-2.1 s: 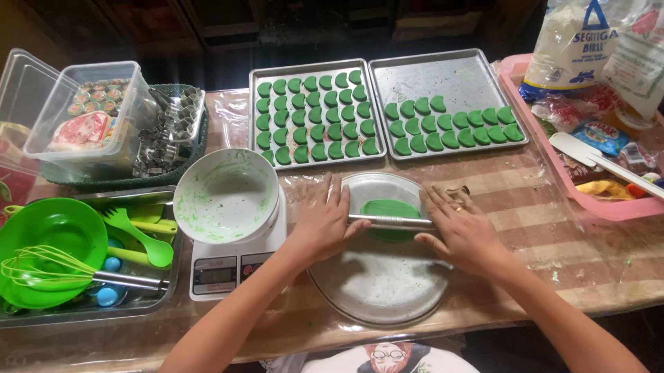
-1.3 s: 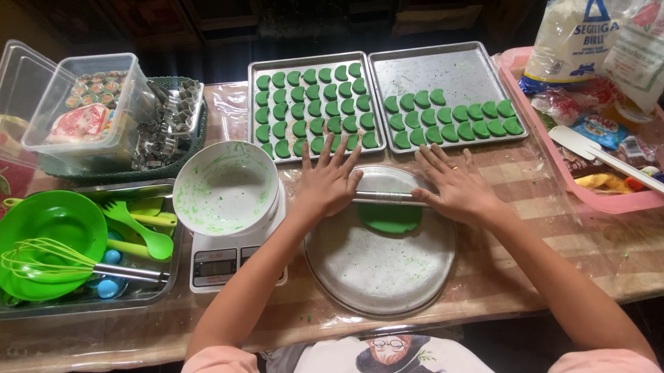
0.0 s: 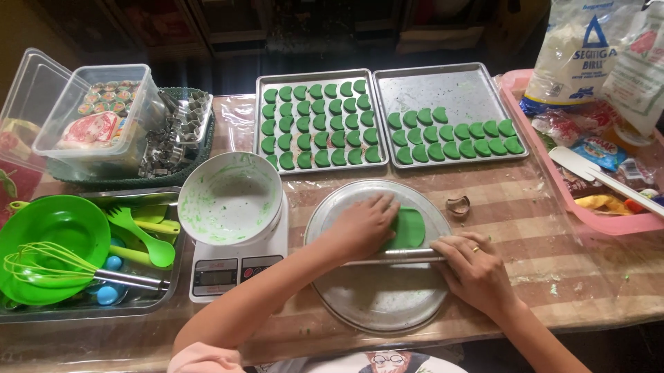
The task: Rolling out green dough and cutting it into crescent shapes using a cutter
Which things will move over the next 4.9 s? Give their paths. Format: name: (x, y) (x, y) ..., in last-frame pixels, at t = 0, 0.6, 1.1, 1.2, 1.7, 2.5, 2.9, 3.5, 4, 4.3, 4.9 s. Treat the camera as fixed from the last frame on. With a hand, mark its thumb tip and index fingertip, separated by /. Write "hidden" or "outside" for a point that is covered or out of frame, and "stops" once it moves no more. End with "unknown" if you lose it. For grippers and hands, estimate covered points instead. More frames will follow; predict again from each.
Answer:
steel rolling pin: (388, 256) (382, 264) (382, 262) (383, 261) (394, 251) (388, 226) (385, 218) (389, 240) (385, 225) (385, 222) (389, 249)
flat piece of green dough: (396, 229) (396, 231) (410, 208) (409, 232) (392, 237) (392, 237) (392, 237) (392, 237) (392, 237) (392, 237) (394, 232)
left hand: (396, 235)/(401, 202) (401, 220)/(398, 208) (410, 208)/(408, 210) (418, 246)/(404, 235) (359, 271)/(354, 255) (364, 235)/(347, 200) (358, 210)/(348, 186) (364, 256)/(354, 217) (358, 208)/(350, 184) (356, 207)/(352, 186) (383, 233)/(383, 203)
right hand: (434, 257)/(433, 245) (431, 260)/(430, 248) (433, 258)/(429, 246) (433, 258)/(430, 247) (442, 254)/(438, 238) (411, 225)/(407, 186) (405, 204)/(401, 173) (420, 247)/(416, 204) (411, 209)/(407, 176) (406, 199)/(404, 162) (426, 249)/(427, 218)

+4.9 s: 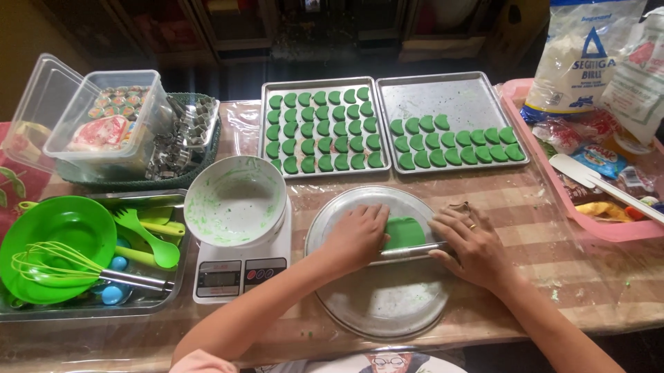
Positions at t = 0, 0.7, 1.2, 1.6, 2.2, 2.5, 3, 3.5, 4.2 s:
steel rolling pin: (392, 254) (389, 261) (386, 265) (383, 278) (397, 251) (392, 251) (386, 239) (382, 216) (383, 227)
left hand: (386, 239)/(386, 209) (398, 238)/(392, 218) (407, 235)/(401, 223) (402, 215)/(397, 210) (385, 247)/(376, 237) (353, 272)/(347, 260) (356, 254)/(344, 225) (358, 201)/(346, 177) (354, 226)/(346, 197)
right hand: (429, 254)/(429, 224) (427, 262)/(442, 250) (426, 267)/(435, 251) (427, 276)/(436, 253) (437, 258)/(445, 236) (431, 253)/(435, 235) (413, 244)/(409, 212) (398, 203)/(395, 168) (405, 222)/(403, 186)

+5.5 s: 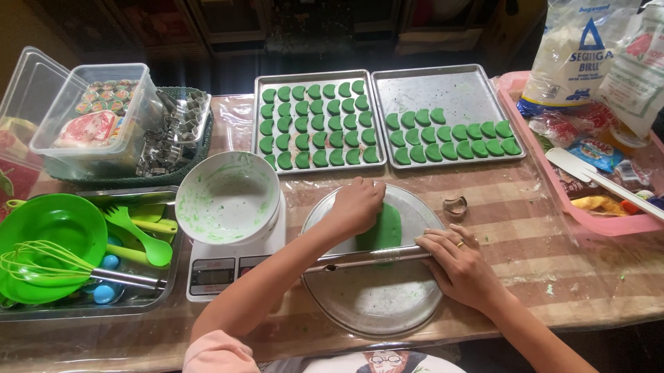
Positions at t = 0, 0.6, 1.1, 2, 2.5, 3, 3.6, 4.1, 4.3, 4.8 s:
steel rolling pin: (378, 256) (378, 256) (375, 257) (391, 254) (383, 251) (379, 232) (375, 235) (380, 222) (384, 220) (383, 208)
left hand: (370, 203)/(375, 198) (383, 206)/(377, 205) (394, 213)/(393, 212) (371, 277)/(364, 257) (341, 275)/(328, 262) (329, 251)/(328, 240) (356, 250)/(340, 212) (359, 224)/(351, 190) (360, 221)/(357, 189) (355, 189)/(353, 165)
right hand: (427, 257)/(418, 242) (427, 257)/(418, 243) (427, 258)/(418, 244) (436, 253)/(432, 240) (429, 252)/(427, 235) (423, 231)/(422, 215) (394, 222)/(387, 186) (397, 215)/(392, 178) (390, 220)/(387, 185) (384, 189)/(382, 162)

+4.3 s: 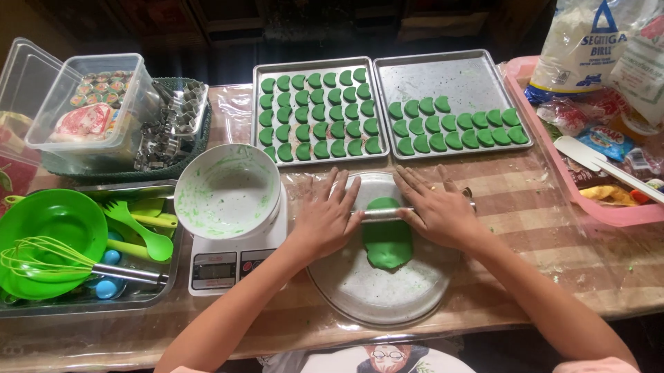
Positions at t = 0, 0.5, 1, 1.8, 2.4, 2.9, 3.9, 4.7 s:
steel rolling pin: (388, 213) (387, 200) (387, 213) (389, 237) (390, 241) (393, 246) (404, 247) (384, 241)
left hand: (364, 214)/(360, 181) (357, 182)/(356, 157) (361, 207)/(354, 179) (371, 235)/(366, 201) (377, 214)/(379, 199) (387, 210)/(381, 196) (379, 271)/(361, 254) (372, 256)/(351, 250)
right hand: (394, 213)/(391, 177) (387, 182)/(385, 154) (395, 209)/(393, 174) (413, 246)/(408, 220) (414, 249)/(413, 232) (417, 249)/(412, 235) (424, 247)/(423, 235) (425, 242)/(431, 211)

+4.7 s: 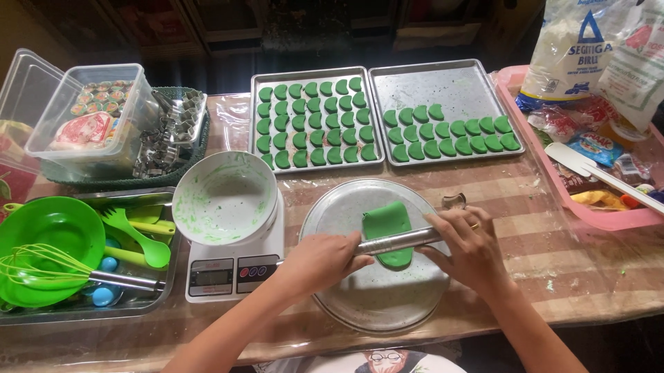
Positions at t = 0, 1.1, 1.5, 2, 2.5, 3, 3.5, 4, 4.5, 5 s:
steel rolling pin: (380, 246) (378, 244) (381, 244) (380, 245) (379, 243) (379, 243) (379, 243) (374, 232) (373, 220) (373, 203)
left hand: (367, 261)/(347, 255) (366, 227)/(364, 218) (388, 213)/(379, 210) (393, 207)/(388, 204) (385, 208)/(389, 197) (381, 204)/(390, 194) (394, 206)/(394, 196) (380, 252)/(357, 208) (383, 224)/(358, 187) (373, 179)/(362, 157)
right hand: (420, 247)/(425, 216) (438, 239)/(435, 213) (427, 242)/(421, 228) (427, 241)/(421, 227) (425, 239)/(415, 226) (425, 239)/(417, 227) (425, 240)/(416, 226) (414, 249)/(412, 205) (409, 231)/(410, 190) (401, 187)/(402, 157)

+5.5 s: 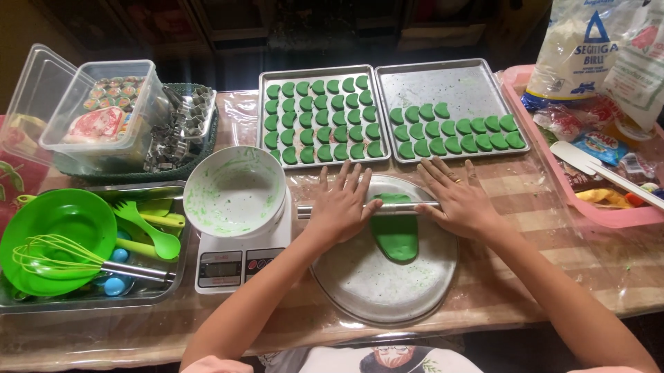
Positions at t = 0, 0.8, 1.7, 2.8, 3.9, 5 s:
steel rolling pin: (380, 209) (382, 258) (593, 173) (601, 145) (428, 208) (387, 196)
left hand: (382, 202)/(369, 174) (355, 269)/(374, 252) (396, 208)/(386, 194) (385, 228)/(380, 207) (379, 213)/(367, 211) (393, 205)/(373, 172)
right hand: (413, 207)/(414, 170) (444, 256)/(436, 239) (618, 210)/(639, 197) (625, 204)/(631, 199) (483, 212)/(478, 198) (408, 191)/(405, 160)

